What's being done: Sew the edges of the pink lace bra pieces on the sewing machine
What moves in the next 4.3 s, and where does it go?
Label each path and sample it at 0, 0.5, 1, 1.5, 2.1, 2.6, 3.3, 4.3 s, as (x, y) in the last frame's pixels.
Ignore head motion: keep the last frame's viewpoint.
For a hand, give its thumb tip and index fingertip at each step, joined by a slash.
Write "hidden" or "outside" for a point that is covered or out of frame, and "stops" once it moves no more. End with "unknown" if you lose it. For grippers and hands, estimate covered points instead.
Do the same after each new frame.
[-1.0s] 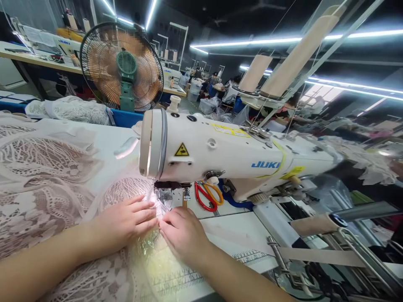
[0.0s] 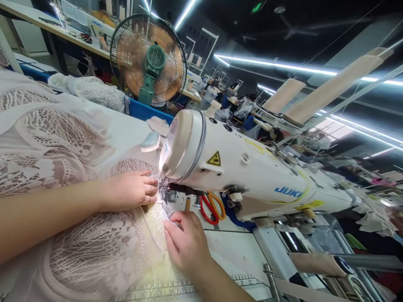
pink lace bra piece: (110, 222) (113, 218) (121, 221) (126, 217) (129, 220) (130, 221) (131, 216) (139, 214)
left hand: (145, 200)/(155, 203) (145, 182)/(154, 189) (149, 222)/(143, 226) unknown
right hand: (170, 230)/(163, 224) (172, 230)/(167, 231) (166, 233)/(165, 237) (142, 252)/(142, 259) (155, 242)/(152, 249) (154, 238)/(155, 240) (153, 231)/(156, 214) (168, 240)/(159, 214)

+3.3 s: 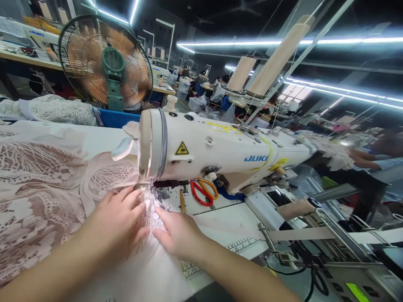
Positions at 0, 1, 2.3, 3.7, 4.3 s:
pink lace bra piece: (129, 226) (137, 222) (139, 220) (127, 168) (125, 160)
left hand: (138, 226)/(141, 208) (124, 216)/(126, 181) (146, 215)/(153, 204) (137, 237)/(161, 231) (138, 212)/(150, 212)
right hand: (154, 233)/(154, 216) (170, 236)/(156, 215) (185, 263)/(170, 250) (178, 239)/(159, 223) (170, 233)/(156, 201)

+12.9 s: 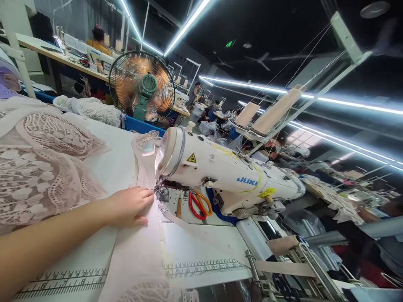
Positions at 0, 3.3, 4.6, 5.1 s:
pink lace bra piece: (139, 260) (135, 225) (128, 220) (120, 236)
left hand: (144, 220)/(151, 202) (147, 206)/(152, 201) (128, 204)/(146, 204) (140, 228)/(149, 223)

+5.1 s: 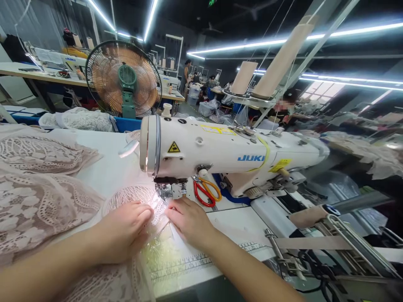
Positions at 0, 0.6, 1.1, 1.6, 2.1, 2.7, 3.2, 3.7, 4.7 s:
pink lace bra piece: (123, 243) (121, 245) (123, 238) (115, 233) (116, 226) (121, 221) (121, 225) (128, 223) (133, 222)
left hand: (143, 231)/(152, 225) (143, 232)/(153, 234) (150, 220)/(161, 226) (146, 207)/(157, 209) (143, 193)/(155, 196) (141, 213)/(143, 216) (136, 190)/(134, 194) (128, 210)/(146, 201) (135, 204)/(149, 198)
right hand: (173, 216)/(169, 219) (173, 222)/(175, 232) (166, 217)/(171, 227) (165, 208)/(166, 215) (167, 210)/(163, 213) (172, 222)/(162, 221) (141, 250)/(139, 247) (155, 236)/(150, 220) (161, 224)/(158, 216)

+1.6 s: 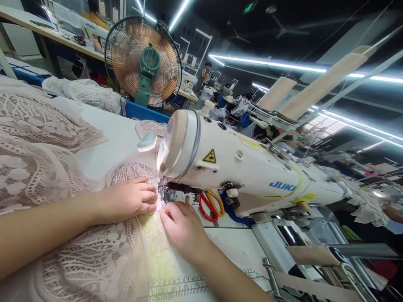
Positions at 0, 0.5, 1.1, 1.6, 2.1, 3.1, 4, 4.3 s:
pink lace bra piece: (107, 231) (109, 223) (116, 219) (116, 225) (122, 221) (129, 221) stops
left hand: (145, 206)/(157, 212) (144, 190)/(156, 196) (139, 213)/(140, 217) (140, 186)/(136, 191) (126, 206)/(146, 199) (134, 202)/(149, 197) (152, 207)/(158, 199) (150, 215)/(151, 212)
right hand: (166, 213)/(166, 220) (169, 216)/(164, 218) (174, 233)/(164, 230) (135, 259)/(132, 254) (151, 243)/(147, 222) (160, 230)/(157, 219) (159, 235)/(155, 215) (159, 240)/(156, 218)

